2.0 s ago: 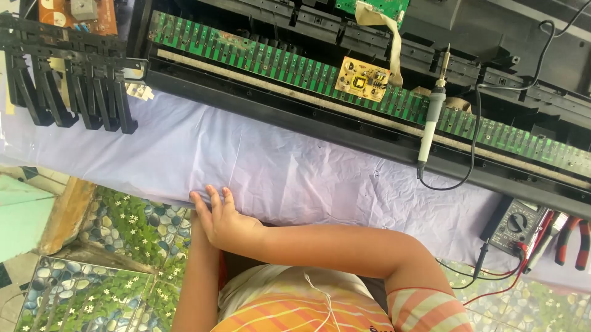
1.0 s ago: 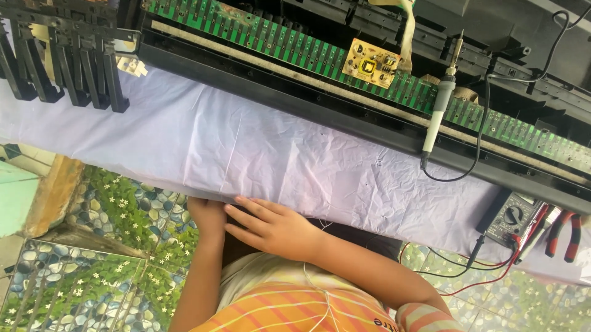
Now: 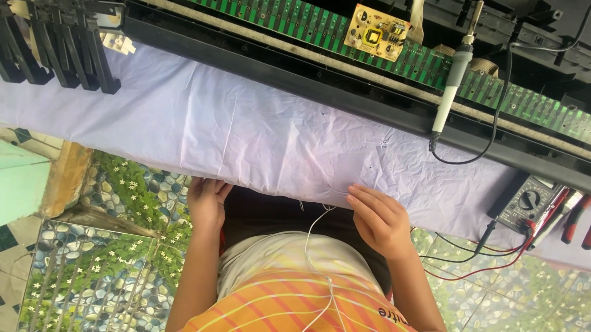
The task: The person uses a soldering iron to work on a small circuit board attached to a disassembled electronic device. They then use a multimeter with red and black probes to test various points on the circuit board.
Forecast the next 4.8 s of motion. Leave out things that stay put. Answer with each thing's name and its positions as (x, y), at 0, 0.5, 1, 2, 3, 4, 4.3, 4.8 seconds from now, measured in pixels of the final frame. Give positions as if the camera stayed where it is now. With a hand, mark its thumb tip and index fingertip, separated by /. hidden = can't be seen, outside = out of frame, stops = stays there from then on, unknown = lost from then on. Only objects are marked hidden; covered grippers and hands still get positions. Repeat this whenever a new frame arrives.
grey and white soldering iron: (452, 82) (452, 82) (452, 82) (552, 40) (505, 55) (458, 88) (460, 89) (462, 93)
left hand: (213, 172)/(206, 161) (178, 187)/(172, 186) (243, 123)/(258, 123) (388, 30)/outside (354, 22)/(374, 2) (370, 59)/(374, 17) (370, 61)/(377, 18) (370, 61)/(382, 16)
right hand: (358, 204)/(346, 197) (397, 178)/(389, 173) (487, 98)/(467, 88) (551, 15)/(541, 13) (474, 35)/(470, 25) (434, 45)/(425, 54) (435, 45)/(426, 55) (436, 50)/(426, 59)

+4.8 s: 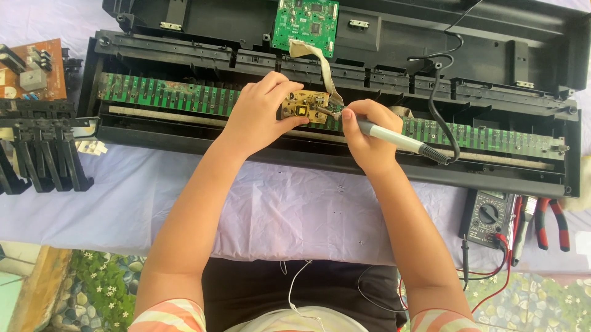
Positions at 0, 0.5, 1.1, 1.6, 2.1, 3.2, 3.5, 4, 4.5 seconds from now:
grey and white soldering iron: (376, 131) (373, 134) (375, 137) (373, 135) (373, 133) (372, 135) (382, 133) (373, 113) (368, 111)
left hand: (304, 122)/(302, 89) (303, 121)/(305, 89) (298, 119)/(299, 111) (297, 121)/(301, 108) (297, 118)/(300, 108) (296, 113)/(292, 115) (295, 112)/(293, 115) (295, 113)/(293, 112) (301, 123)/(300, 110)
right hand: (345, 105)/(343, 113) (338, 108)/(337, 115) (342, 110)/(339, 118) (338, 109)/(337, 116) (341, 110)/(341, 120) (339, 112)/(340, 121) (363, 106)/(355, 111) (358, 89)/(363, 83) (362, 93)/(353, 83)

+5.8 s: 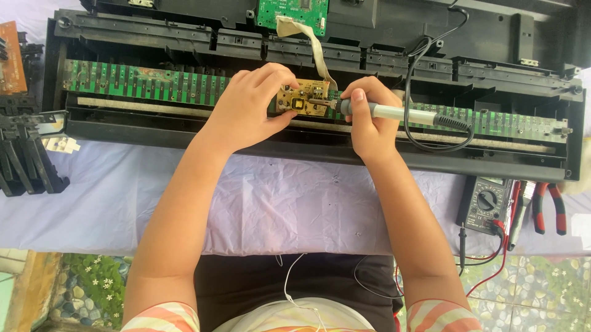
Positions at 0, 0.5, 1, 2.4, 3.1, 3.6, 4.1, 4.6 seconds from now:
grey and white soldering iron: (384, 112) (381, 111) (390, 109) (378, 111) (390, 119) (376, 122) stops
right hand: (358, 87)/(340, 99) (353, 88)/(338, 100) (372, 83)/(352, 93) (350, 86)/(339, 96) (376, 95)/(355, 97) (348, 103)/(342, 105) stops

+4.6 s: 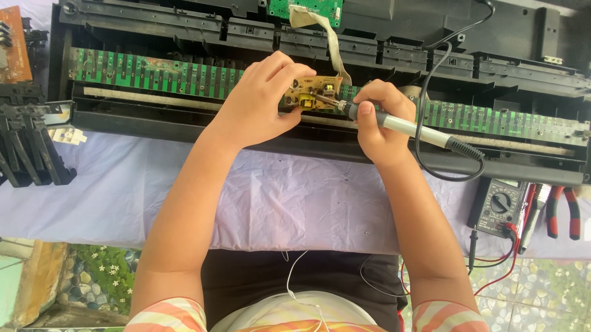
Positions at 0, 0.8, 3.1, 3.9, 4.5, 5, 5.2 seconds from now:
grey and white soldering iron: (392, 122) (397, 124) hidden hidden (589, 198) stops
small yellow circuit board: (312, 94) (309, 90) (324, 90) stops
red multimeter probe: (529, 203) (529, 203) (529, 203) (529, 203) (541, 203) (560, 255) (478, 264)
black multimeter probe: (473, 245) (473, 245) (473, 245) (473, 245) (473, 245) (473, 245) (469, 265)
left hand: (297, 108)/(311, 75) (300, 106)/(306, 71) (306, 104)/(309, 89) stops
right hand: (365, 100)/(358, 103) (372, 92)/(369, 105) outside outside (527, 213)/(539, 207) (538, 265)/(548, 263) (459, 260)/(466, 263)

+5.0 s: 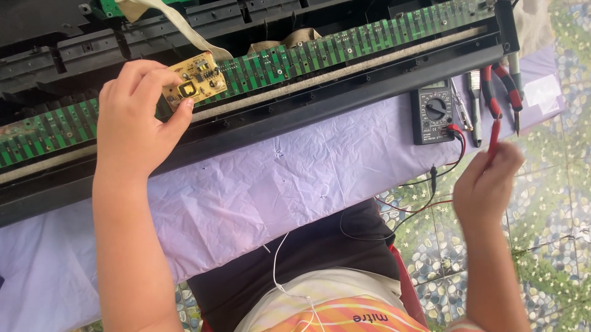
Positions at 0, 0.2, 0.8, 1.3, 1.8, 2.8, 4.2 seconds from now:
red multimeter probe: (494, 140) (439, 175) (466, 208) (523, 188) (259, 79) (125, 51) (55, 46)
black multimeter probe: (433, 179) (437, 192) (443, 214) (469, 218) (203, 172) (219, 34) hidden
left hand: (187, 102)/(179, 85) (187, 102)/(179, 84) (186, 103)/(178, 84) (185, 108)/(178, 99) (243, 144)/(201, 145) (72, 67)/(88, 61) (8, 57)/(1, 45)
right hand: (483, 156)/(491, 150) (424, 178)/(431, 177) (453, 196)/(458, 200) (527, 192)/(521, 188) (235, 131)/(228, 127) (233, 22)/outside (509, 117)/(492, 114)

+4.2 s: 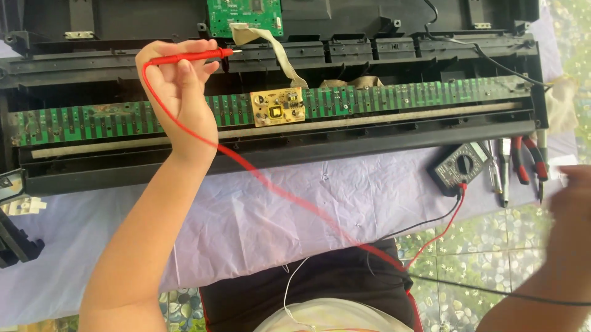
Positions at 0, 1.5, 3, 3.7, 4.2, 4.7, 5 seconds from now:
red multimeter probe: (192, 56) (218, 80) (253, 87) (255, 92) (264, 97) (269, 101) (268, 100)
black multimeter probe: hidden (330, 165) (311, 87) (332, 93) (321, 100) (315, 108) (314, 108)
left hand: (180, 61)/(177, 51) (205, 85)/(196, 80) (244, 89)/(256, 81) (248, 95)/(257, 85) (259, 100)/(264, 91) (263, 104)/(271, 97) (263, 105)/(269, 97)
right hand: (555, 184)/(539, 180) (321, 187)/(327, 168) (314, 44)/(320, 87) (367, 45)/(345, 87) (330, 72)/(320, 104) (316, 95)/(312, 112) (315, 97)/(314, 111)

